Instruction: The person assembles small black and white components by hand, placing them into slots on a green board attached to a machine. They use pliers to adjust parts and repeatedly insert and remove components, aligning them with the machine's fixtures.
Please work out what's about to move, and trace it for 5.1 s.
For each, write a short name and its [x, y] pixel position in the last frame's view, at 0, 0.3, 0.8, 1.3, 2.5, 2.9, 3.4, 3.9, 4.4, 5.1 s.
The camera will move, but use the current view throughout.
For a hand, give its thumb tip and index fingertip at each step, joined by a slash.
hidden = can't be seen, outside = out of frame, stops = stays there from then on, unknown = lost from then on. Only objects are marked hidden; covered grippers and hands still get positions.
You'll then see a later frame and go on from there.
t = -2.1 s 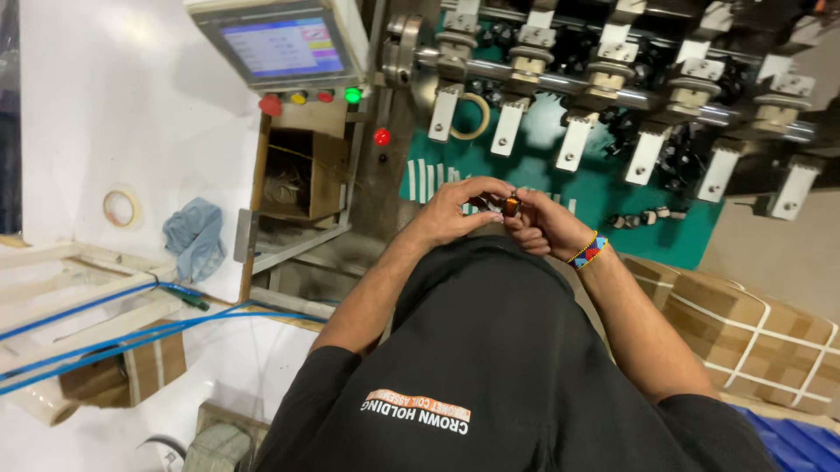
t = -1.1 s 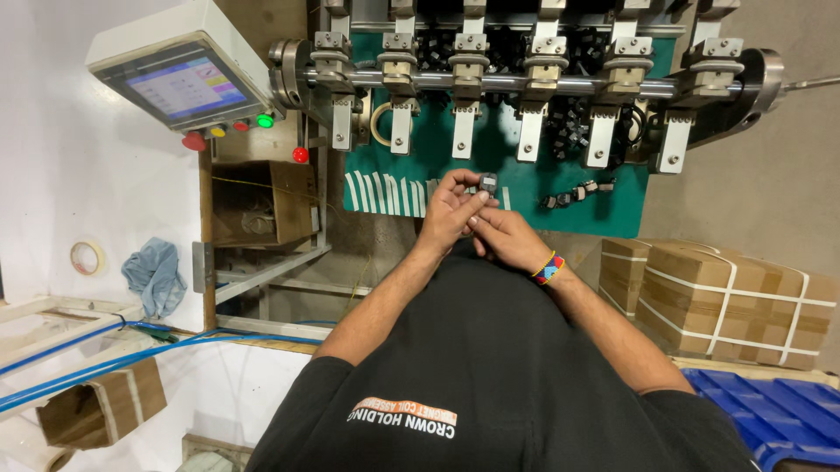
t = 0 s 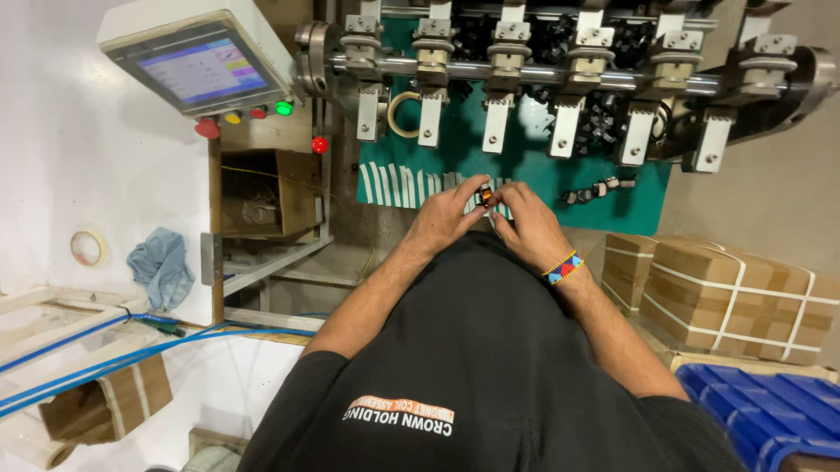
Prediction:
copper-wound coil bobbin: [486, 197] [518, 201] [509, 188] [485, 197] [600, 217] [620, 194] stops
white tape strip: hidden hidden [516, 196] [489, 199] [601, 216] hidden hidden hidden hidden hidden
left hand: [485, 211]/[485, 177] [513, 213]/[522, 185] [504, 196]/[508, 177] [482, 212]/[488, 171] [534, 214]/[530, 201] [559, 161]/[574, 96] [561, 127]/[572, 96] [569, 129]/[579, 102] [538, 152]/[542, 117] [553, 112]/[554, 105]
right hand: [497, 215]/[497, 202] [523, 208]/[528, 184] [533, 205]/[533, 202] [511, 185]/[509, 179] [595, 219]/[603, 205] [596, 249]/[598, 237] [596, 274]/[594, 272] [586, 288]/[583, 287] [579, 282]/[577, 281] [582, 271]/[582, 271]

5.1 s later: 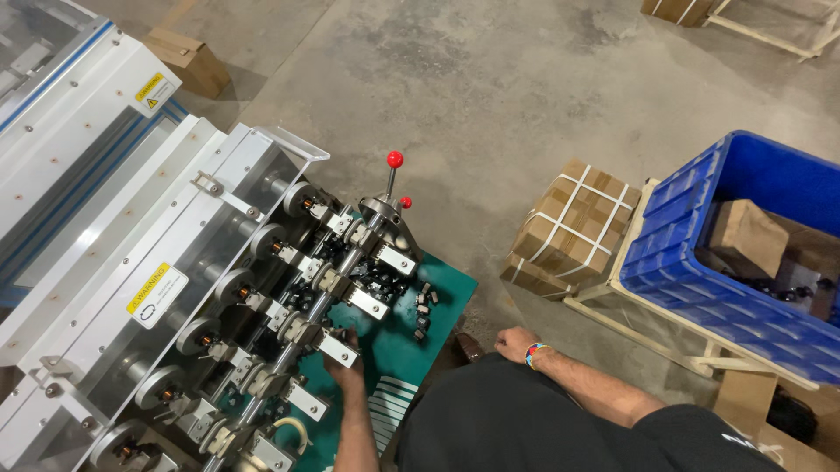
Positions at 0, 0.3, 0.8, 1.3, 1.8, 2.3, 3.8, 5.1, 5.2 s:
bunch of black plastic bobbins: [341, 337] [377, 364] [399, 374] [400, 365] [432, 348] [436, 358] [414, 352] [383, 415] [386, 417]
black plastic bobbin: hidden hidden [413, 328] [423, 324] [425, 318] [420, 275] stops
left hand: [345, 326]/[342, 322] [356, 349]/[371, 339] [368, 353]/[390, 340] [377, 343]/[397, 337] [411, 328]/[433, 328] [429, 339]/[431, 329] [425, 345]/[410, 339] [393, 403]/[378, 406] [397, 406]/[382, 410]
right hand: [493, 345]/[495, 343] [463, 342]/[464, 336] [417, 341]/[406, 331] [430, 338]/[409, 316] [433, 325]/[425, 314] [426, 271]/[426, 279] [417, 329]/[409, 325] [384, 353]/[383, 357] [384, 350]/[383, 356]

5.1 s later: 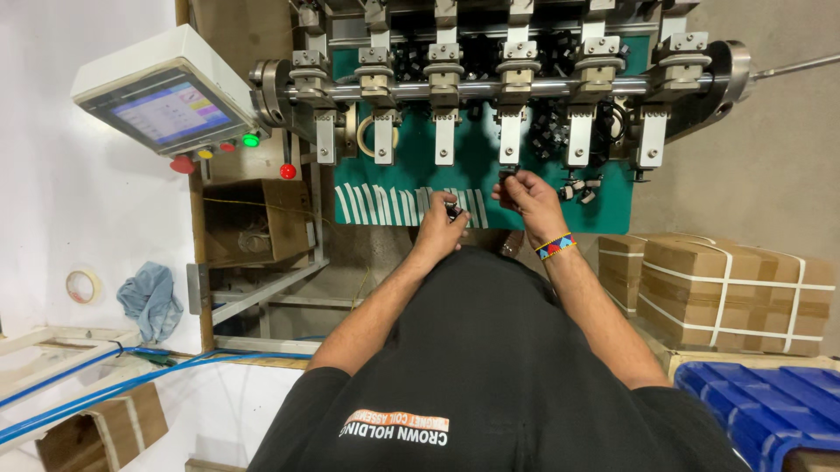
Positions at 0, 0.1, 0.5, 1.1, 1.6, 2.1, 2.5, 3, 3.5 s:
bunch of black plastic bobbins: [453, 211] [454, 215] [447, 212] [443, 202] [409, 224] [390, 209] [383, 208] [375, 207] [363, 197]
black plastic bobbin: hidden hidden hidden [449, 194] [455, 176] stops
black plastic bobbin: hidden hidden hidden hidden [416, 215] [406, 195] [405, 191] [410, 177] [413, 173]
left hand: [470, 215]/[456, 202] [469, 219]/[456, 208] [459, 221]/[455, 199] [448, 213]/[450, 186] [410, 206]/[422, 205] [399, 208]/[397, 191] [392, 199]/[389, 188] [380, 204]/[390, 195] [348, 189]/[363, 183]
right hand: [513, 181]/[504, 181] [515, 179]/[506, 180] [515, 176]/[505, 177] [456, 204]/[456, 198] [465, 179]/[462, 177] [422, 196]/[414, 201] [413, 194]/[409, 194] [414, 172]/[407, 178] [364, 203]/[364, 193]

